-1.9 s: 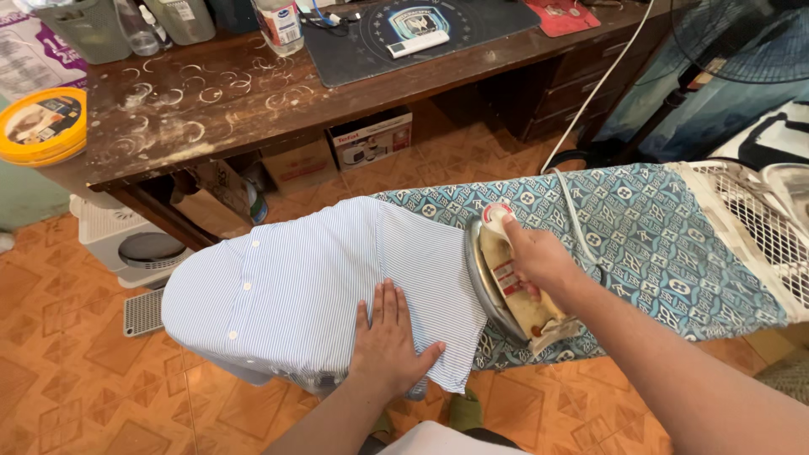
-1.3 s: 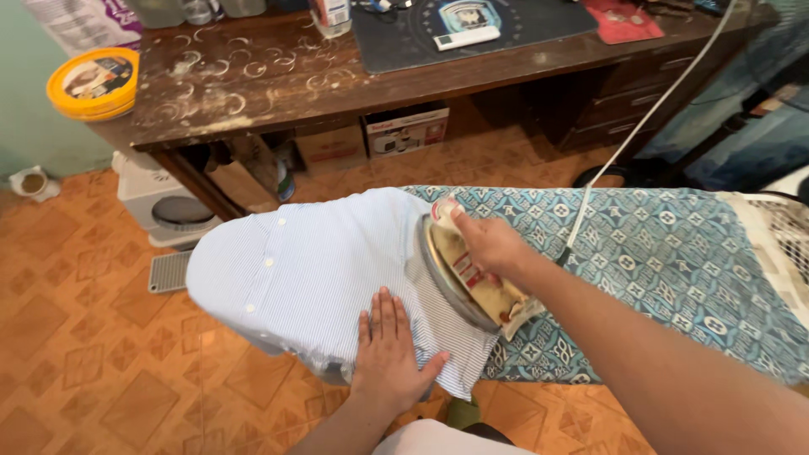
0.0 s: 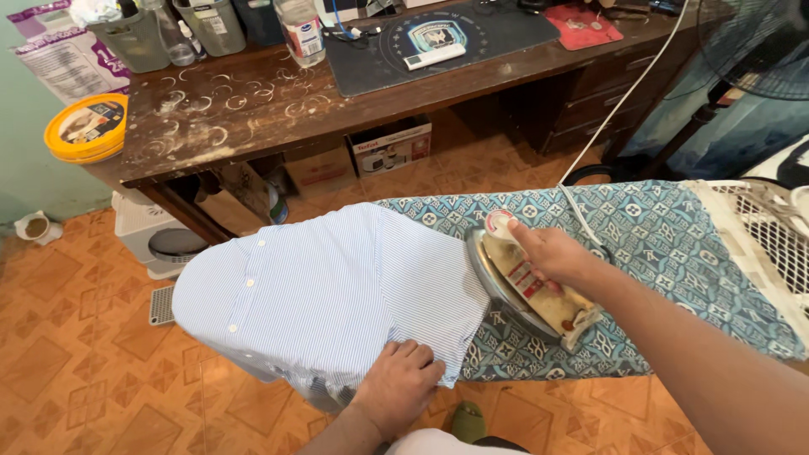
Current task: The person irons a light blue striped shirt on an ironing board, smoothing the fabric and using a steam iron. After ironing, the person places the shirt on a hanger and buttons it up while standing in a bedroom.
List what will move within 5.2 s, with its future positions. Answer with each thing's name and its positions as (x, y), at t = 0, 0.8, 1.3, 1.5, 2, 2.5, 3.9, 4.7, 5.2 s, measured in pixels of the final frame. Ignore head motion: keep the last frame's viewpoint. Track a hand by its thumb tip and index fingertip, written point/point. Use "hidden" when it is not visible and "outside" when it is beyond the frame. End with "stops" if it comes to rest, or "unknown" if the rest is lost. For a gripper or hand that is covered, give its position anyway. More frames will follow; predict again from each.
cream and chrome clothes iron: (528, 281) (701, 223) (699, 230) (699, 230) (699, 230) (699, 230) (699, 230) (657, 205) (451, 237)
light blue striped shirt: (331, 297) (338, 289) (333, 288) (356, 298) (370, 299) (351, 289) (349, 277) (331, 282) (331, 282)
left hand: (431, 389)/(439, 372) (471, 377)/(471, 349) (425, 286)/(438, 274) (382, 242)/(399, 218) (399, 207)/(395, 199) (404, 206)/(401, 179) (452, 325)/(453, 312) (522, 352)/(496, 297) (508, 384)/(505, 334)
right hand: (514, 223)/(530, 266) (704, 264)/(703, 232) (557, 315)/(552, 311) (477, 305)/(492, 306) (489, 274)/(503, 279) (469, 241)/(496, 214) (501, 336)/(495, 286) (662, 234)/(664, 224) (418, 204)/(444, 217)

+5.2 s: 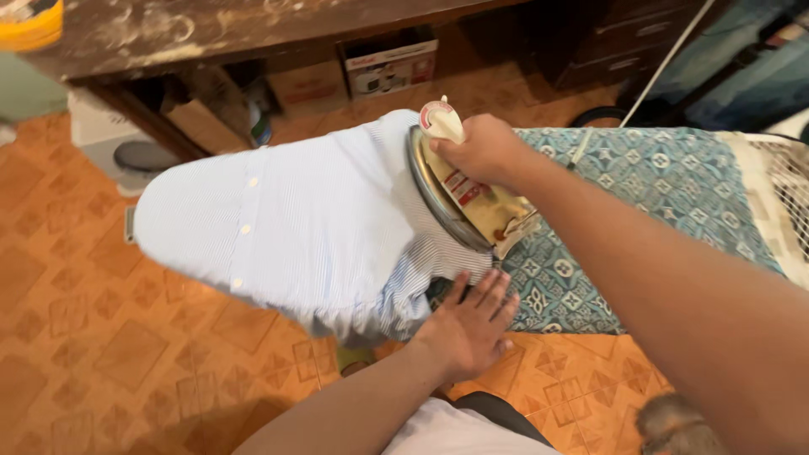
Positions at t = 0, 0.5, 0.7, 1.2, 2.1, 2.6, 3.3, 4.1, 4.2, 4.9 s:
cream and chrome clothes iron: (470, 187) (548, 212) (595, 222) (596, 337) (578, 344) (581, 342) (523, 285) (526, 273) (527, 268) (517, 289)
light blue striped shirt: (316, 227) (334, 223) (354, 213) (386, 231) (342, 211) stops
left hand: (510, 344)/(513, 294) (454, 235)/(465, 225) (481, 252)/(506, 214) (506, 227)/(515, 216) (481, 260)/(505, 239) (496, 232)/(517, 182) (519, 218)/(545, 150) (460, 221)/(468, 197) (459, 222)/(462, 188) (458, 221)/(454, 179)
right hand: (435, 146)/(462, 163) (524, 167)/(547, 185) (576, 174)/(591, 197) (555, 333)/(565, 324) (544, 322)/(552, 320) (546, 321)/(553, 318) (500, 262)/(517, 263) (521, 222)/(507, 243) (532, 219)/(510, 241) (539, 246)/(517, 270)

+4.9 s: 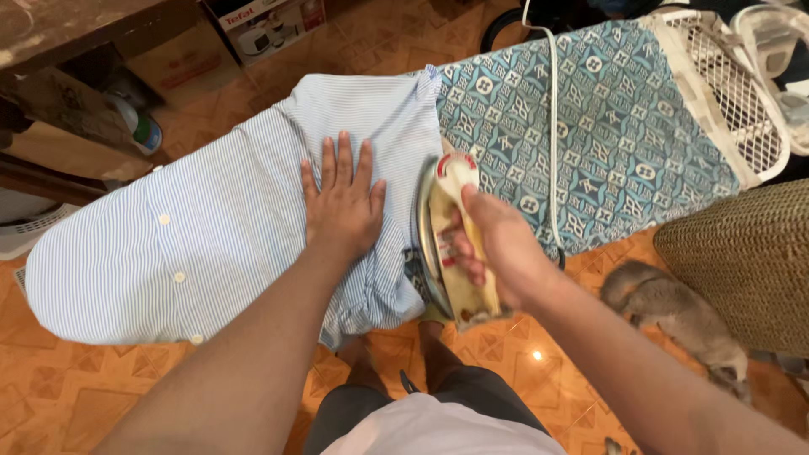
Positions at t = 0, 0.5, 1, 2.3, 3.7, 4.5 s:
cream and chrome clothes iron: (460, 243) (455, 221) (456, 214) (459, 198) (463, 197) (448, 195)
left hand: (383, 184)/(364, 140) (388, 207)/(378, 158) (388, 207)/(365, 164) stops
right hand: (469, 189)/(455, 220) (464, 162)/(454, 196) (457, 150)/(449, 185) (462, 132)/(452, 166) (468, 134)/(454, 167) (457, 121)/(446, 163)

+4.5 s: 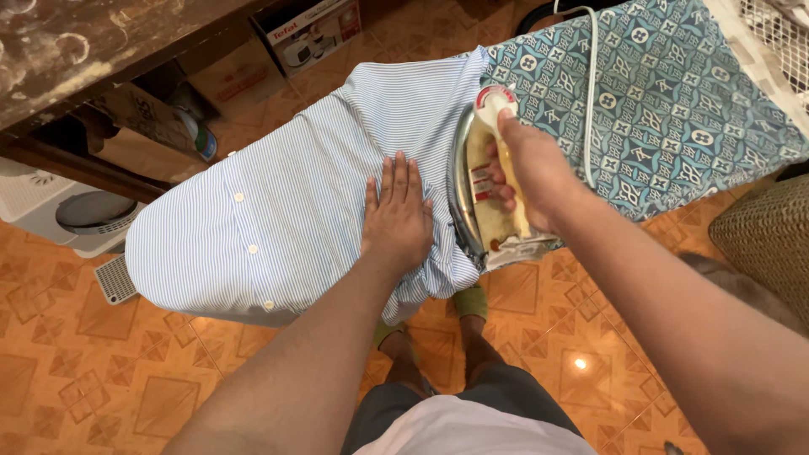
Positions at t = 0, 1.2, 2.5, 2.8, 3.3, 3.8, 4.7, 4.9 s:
cream and chrome clothes iron: (494, 183) (524, 219) (514, 195) (515, 172) (536, 200) (571, 197) (665, 50) (658, 51)
light blue striped shirt: (306, 200) (306, 200) (306, 200) (306, 200) (306, 200) (301, 172) (311, 177) (313, 177)
left hand: (426, 199)/(409, 161) (424, 199)/(407, 160) (423, 200)/(405, 160) (423, 201)/(406, 162) (433, 211)/(442, 168) (431, 204)/(427, 197) (415, 173)/(406, 187) (391, 166)/(398, 184)
right hand: (504, 111)/(492, 153) (530, 168)/(517, 204) (506, 137)/(495, 173) (505, 108)/(494, 145) (512, 152)/(505, 189) (531, 157)/(535, 192) (638, 107)/(642, 84) (634, 111)/(638, 94)

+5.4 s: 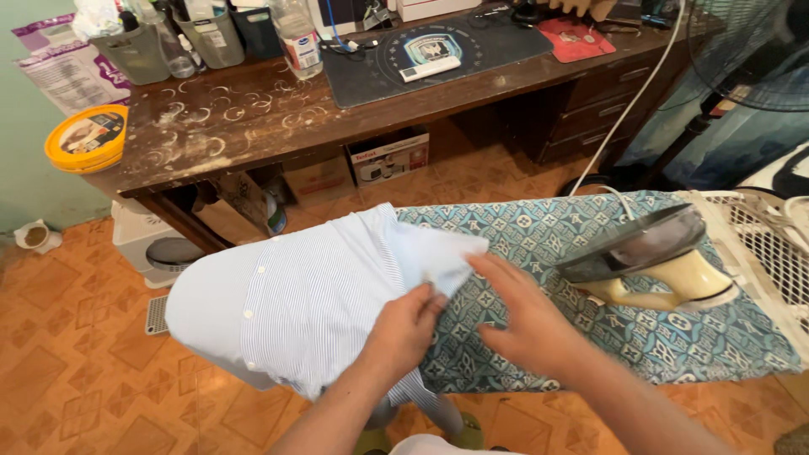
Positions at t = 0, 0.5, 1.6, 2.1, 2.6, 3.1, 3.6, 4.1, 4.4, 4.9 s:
light blue striped shirt: (322, 301) (291, 310) (280, 321) (332, 250) (340, 275) (338, 275) (370, 248) (351, 266) (345, 274) (338, 284)
left hand: (436, 301)/(431, 307) (335, 335)/(334, 282) (182, 98)/(171, 50) (443, 245)/(454, 231) (392, 401)/(444, 348) (470, 352)/(473, 349) (496, 246)/(497, 237) (483, 281)/(500, 245) (462, 376)/(462, 318) (368, 377)/(382, 367)
right hand: (489, 328)/(479, 266) (355, 311)/(346, 304) (399, 321)/(370, 296) (519, 297)/(533, 310) (507, 315)/(511, 299) (487, 323)/(500, 291) (488, 352)/(505, 312) (503, 361)/(500, 335) (517, 361)/(510, 345) (519, 384)/(508, 364)

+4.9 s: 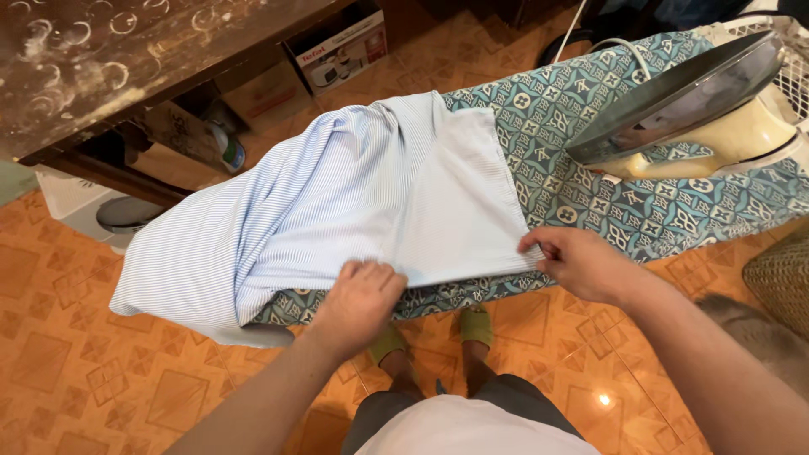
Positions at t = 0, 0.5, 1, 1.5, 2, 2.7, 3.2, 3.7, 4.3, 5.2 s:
cream and chrome clothes iron: (689, 114) (689, 114) (689, 114) (659, 87) (471, 188) (581, 173) (657, 182) (660, 180) (615, 130) (520, 186)
light blue striped shirt: (331, 215) (327, 204) (318, 204) (318, 204) (318, 204) (323, 203) (348, 163) (341, 188) (317, 199) (317, 199)
left hand: (387, 299)/(399, 286) (488, 216)/(496, 184) (490, 165)/(480, 120) (489, 296)/(470, 243) (450, 295)/(446, 259) (449, 207)/(452, 197) (481, 122)/(485, 119) (493, 180)/(493, 162) (506, 247)/(510, 208) (512, 324)/(537, 287)
right hand: (537, 270)/(522, 254) (546, 264)/(522, 219) (505, 259)/(512, 218) (660, 101)/(659, 105) (463, 127)/(475, 158) (600, 109)/(600, 144) (658, 138)/(652, 171) (647, 145)/(646, 179) (592, 87)/(605, 129) (465, 166)/(494, 178)

